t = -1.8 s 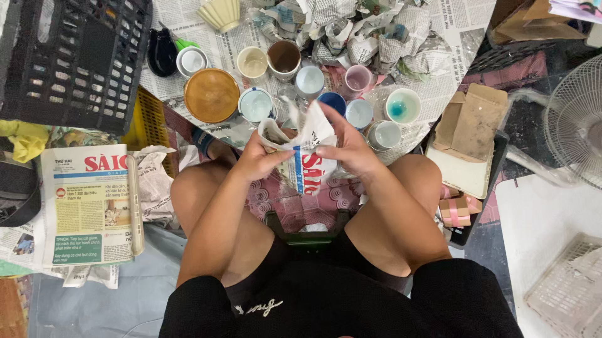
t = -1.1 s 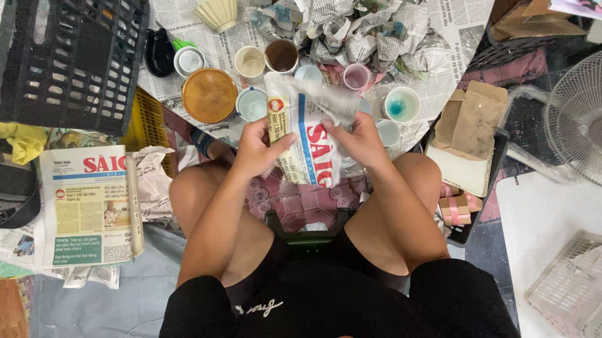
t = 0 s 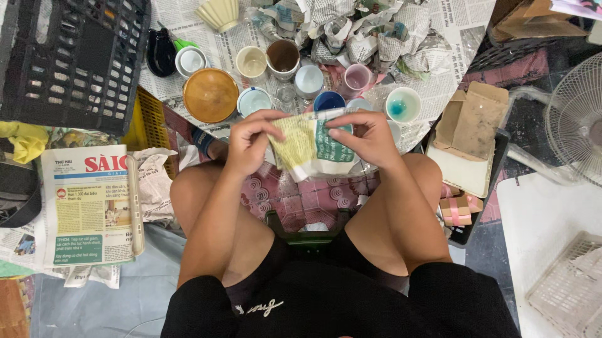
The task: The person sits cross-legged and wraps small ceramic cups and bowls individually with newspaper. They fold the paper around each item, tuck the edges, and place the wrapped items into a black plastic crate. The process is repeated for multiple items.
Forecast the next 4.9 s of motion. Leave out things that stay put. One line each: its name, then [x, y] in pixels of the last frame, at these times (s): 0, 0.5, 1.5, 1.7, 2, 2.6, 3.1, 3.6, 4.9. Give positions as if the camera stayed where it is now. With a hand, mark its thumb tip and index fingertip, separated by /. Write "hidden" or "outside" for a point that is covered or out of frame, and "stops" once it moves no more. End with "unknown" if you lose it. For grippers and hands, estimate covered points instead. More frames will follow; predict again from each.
newspaper sheet with red masthead: [313, 143] [309, 131] [314, 134] [308, 134] [320, 133] [308, 129] [310, 140] [312, 131] [307, 127]
left hand: [269, 133]/[283, 135] [284, 124]/[287, 118] [279, 132]/[285, 134] [273, 129]/[279, 139] [282, 157]/[291, 148] [304, 141]/[303, 132] [288, 135]/[301, 134] [307, 142]/[304, 119] [298, 135]/[298, 115]
right hand: [336, 135]/[332, 126] [323, 130]/[354, 95] [335, 136]/[331, 132] [350, 134]/[332, 130] [341, 125]/[342, 117] [315, 138]/[313, 130] [336, 120]/[311, 119] [315, 134]/[313, 123] [313, 137]/[312, 116]

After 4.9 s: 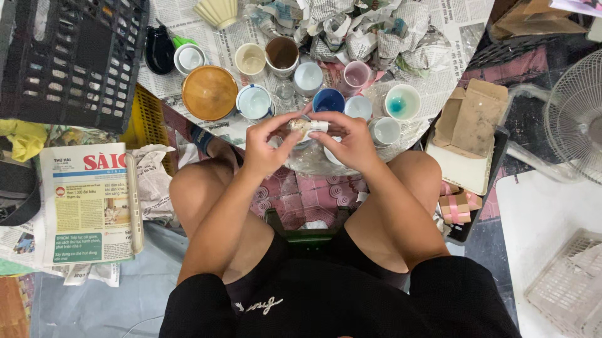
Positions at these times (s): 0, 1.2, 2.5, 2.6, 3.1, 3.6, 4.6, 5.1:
newspaper sheet with red masthead: [308, 126] [280, 143] hidden hidden hidden hidden hidden hidden
newspaper sheet with pale blue print: [390, 46] [390, 46] [390, 46] [390, 46] [390, 46] [392, 39] [278, 112] [283, 116]
left hand: [298, 133]/[298, 113] [261, 133]/[251, 106] [284, 139]/[271, 117] [293, 139]/[282, 119] [312, 151]/[310, 135] [311, 147]/[311, 131] [275, 120]/[278, 112] [259, 111]/[271, 99]
right hand: [314, 136]/[313, 115] [289, 144]/[290, 134] [370, 58]/[370, 34] [394, 52]/[401, 29] [375, 63]/[391, 30] [383, 59]/[394, 27] [283, 130]/[299, 94] [301, 110]/[317, 74]

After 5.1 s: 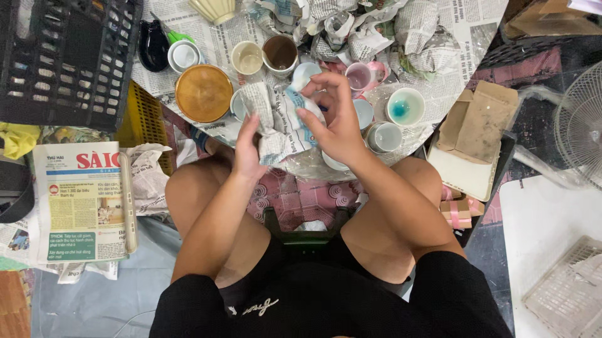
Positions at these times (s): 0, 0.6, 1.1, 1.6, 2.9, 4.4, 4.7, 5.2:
newspaper sheet with pale blue print: [279, 122] [295, 118] [323, 99] [293, 148] [339, 189] [249, 147] [274, 124] [288, 123]
small clear glass: hidden hidden [278, 146] [301, 158] [361, 75] [354, 78] stops
left hand: [256, 113]/[268, 101] [266, 121]/[279, 112] [268, 119]/[284, 112] [285, 140]/[301, 140] [323, 177]/[326, 163] [241, 110]/[218, 90] [258, 124]/[243, 93] [254, 123]/[258, 112]
right hand: [298, 115]/[314, 80] [327, 102]/[349, 75] [375, 69]/[400, 49] [297, 144]/[301, 132] [360, 81]/[359, 60] [278, 196]/[263, 152] [294, 121]/[292, 114] [303, 114]/[299, 103]

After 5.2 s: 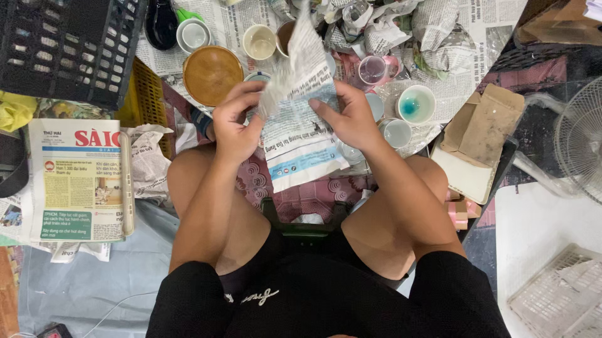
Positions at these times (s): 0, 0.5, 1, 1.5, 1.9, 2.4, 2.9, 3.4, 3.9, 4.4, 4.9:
newspaper sheet with pale blue print: [299, 113] [305, 136] [299, 114] [286, 110] [279, 95] [291, 101] [301, 116] [303, 122] [305, 134] [304, 123] [301, 115]
left hand: [263, 111]/[269, 100] [257, 121]/[278, 117] [284, 114]/[282, 95] [276, 108]/[270, 95] [277, 108]/[275, 94] [274, 113]/[274, 99] [285, 130]/[285, 119] [270, 123]/[275, 93] [301, 127]/[298, 122] [300, 123]/[299, 120] [285, 116]/[286, 103]
right hand: [313, 104]/[310, 93] [344, 81]/[312, 104] [318, 98]/[349, 50] [305, 128]/[310, 76] [310, 112]/[306, 100] [315, 110]/[311, 93] [342, 84]/[321, 98] [327, 108]/[325, 77] [310, 115]/[313, 105] [313, 116]/[318, 80] [316, 110]/[313, 102]

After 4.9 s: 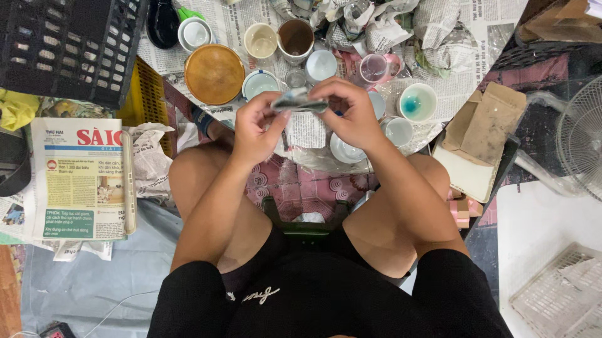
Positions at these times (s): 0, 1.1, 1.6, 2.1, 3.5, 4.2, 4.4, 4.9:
newspaper sheet with pale blue print: [303, 115] [321, 107] [300, 109] [301, 118] [297, 122] outside hidden hidden
left hand: [287, 115]/[288, 102] [232, 119]/[287, 74] [292, 118]/[290, 103] [284, 120]/[292, 113] [289, 126]/[277, 132] [243, 115]/[241, 82] [234, 117]/[233, 87] [254, 103]/[234, 71]
right hand: [318, 109]/[315, 101] [330, 100]/[343, 65] [310, 118]/[313, 91] [318, 130]/[308, 111] [315, 112]/[308, 106] outside [17, 20]/outside [226, 82]/[198, 15]

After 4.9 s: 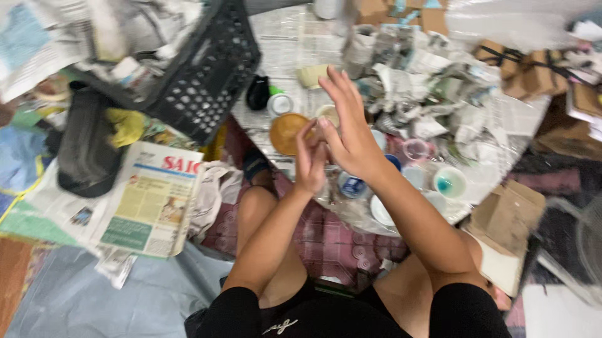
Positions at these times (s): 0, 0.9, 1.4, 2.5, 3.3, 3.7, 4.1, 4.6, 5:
crumpled black-and-white newspaper sheet: [468, 122] [468, 122] [475, 109] [497, 93] [367, 156] [391, 129] [378, 138] [416, 115] [441, 111]
small tan ceramic bowl: hidden hidden hidden hidden hidden [370, 144] [369, 145] [367, 145] [389, 146]
left hand: [323, 146]/[313, 122] [360, 174]/[364, 149] [367, 185]/[373, 163] [371, 184]/[378, 165] [343, 180]/[347, 157] [355, 166]/[347, 157] [353, 163]/[351, 152] [376, 169]/[370, 157] [389, 168]/[394, 158]
right hand: [323, 121]/[322, 80] [456, 128]/[486, 109] [445, 131]/[477, 102] [510, 115]/[488, 95] [356, 180]/[357, 135] [403, 145]/[371, 131] [379, 144]/[367, 129] [439, 117]/[430, 115] [479, 116]/[463, 106]

